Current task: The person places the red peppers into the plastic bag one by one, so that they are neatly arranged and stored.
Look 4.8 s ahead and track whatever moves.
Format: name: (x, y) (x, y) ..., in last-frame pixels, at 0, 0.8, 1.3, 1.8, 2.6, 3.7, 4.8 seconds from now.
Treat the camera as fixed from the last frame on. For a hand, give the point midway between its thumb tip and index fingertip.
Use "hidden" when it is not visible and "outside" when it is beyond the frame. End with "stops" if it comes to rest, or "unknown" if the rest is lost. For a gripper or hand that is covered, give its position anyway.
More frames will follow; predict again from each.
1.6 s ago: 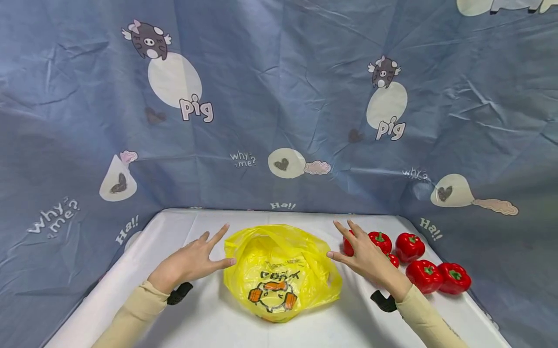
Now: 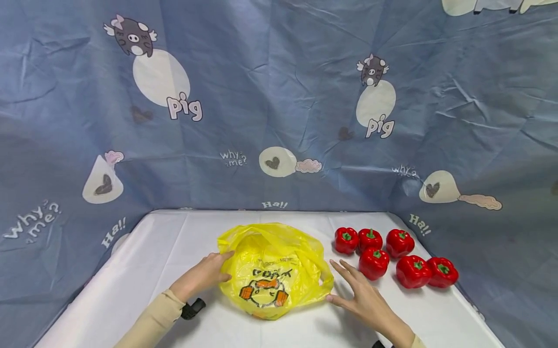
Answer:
right hand: (322, 278) (355, 256) (365, 246) (368, 244) (368, 253) (370, 260) (368, 259)

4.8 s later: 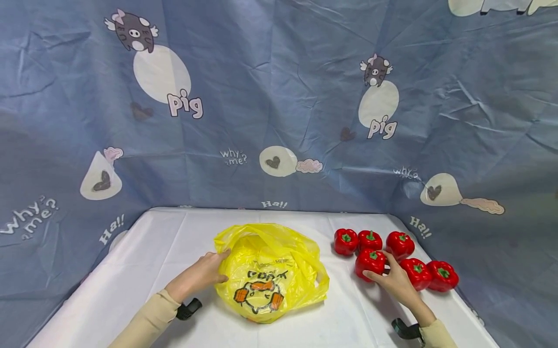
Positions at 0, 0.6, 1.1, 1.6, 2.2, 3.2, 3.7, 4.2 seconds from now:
red bell pepper: (370, 265) (367, 263) (361, 260) (345, 249) (324, 243) (278, 242) (261, 243) (254, 248)
right hand: (368, 261) (364, 259) (357, 255) (341, 246) (316, 241) (271, 240) (255, 241) (248, 244)

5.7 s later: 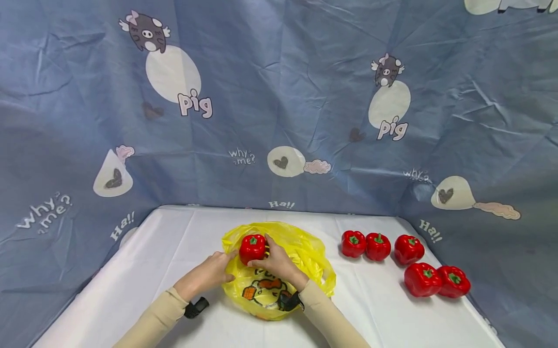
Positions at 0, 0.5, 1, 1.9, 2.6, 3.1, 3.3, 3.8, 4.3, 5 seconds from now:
right hand: (251, 246) (260, 244) (272, 246) (309, 244) (339, 234) (348, 228) (349, 228) (349, 232) (349, 234) (346, 236)

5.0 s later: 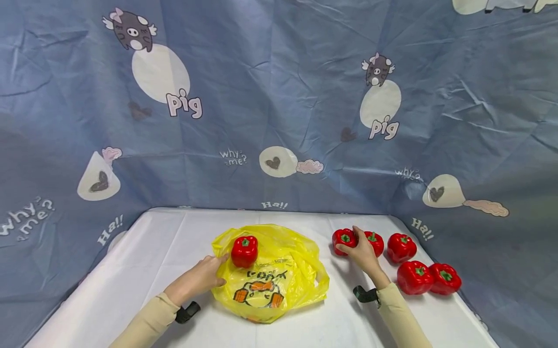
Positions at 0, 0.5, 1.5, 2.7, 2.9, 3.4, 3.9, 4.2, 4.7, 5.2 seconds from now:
red bell pepper: (344, 242) (343, 241) (342, 243) (336, 243) (332, 243) (325, 238) (319, 240) (307, 244) (285, 258) (272, 263)
right hand: (339, 235) (339, 237) (338, 240) (331, 240) (326, 240) (319, 235) (313, 237) (300, 241) (280, 255) (266, 260)

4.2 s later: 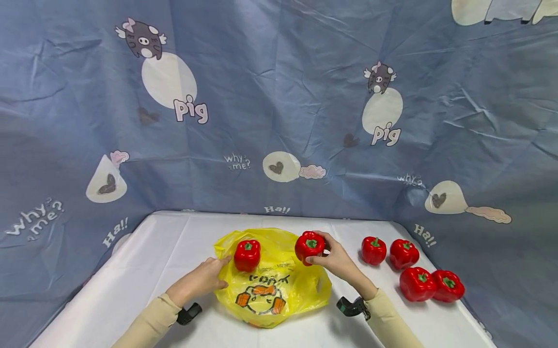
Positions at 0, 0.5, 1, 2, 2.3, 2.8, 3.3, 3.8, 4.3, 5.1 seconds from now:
red bell pepper: (310, 247) (288, 261) (275, 266) (249, 282) (246, 283) (244, 284) (245, 282) stops
right hand: (303, 245) (282, 258) (268, 263) (242, 280) (239, 281) (240, 285) (241, 285) (243, 280) (246, 281) (257, 274)

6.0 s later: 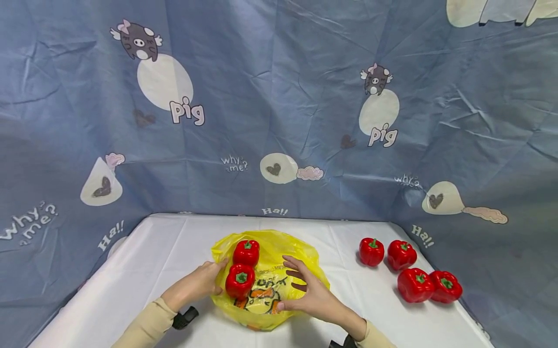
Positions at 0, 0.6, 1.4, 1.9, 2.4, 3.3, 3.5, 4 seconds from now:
right hand: (274, 277) (300, 271) (331, 268) (361, 260) (390, 256) (421, 264) (423, 265) (421, 273)

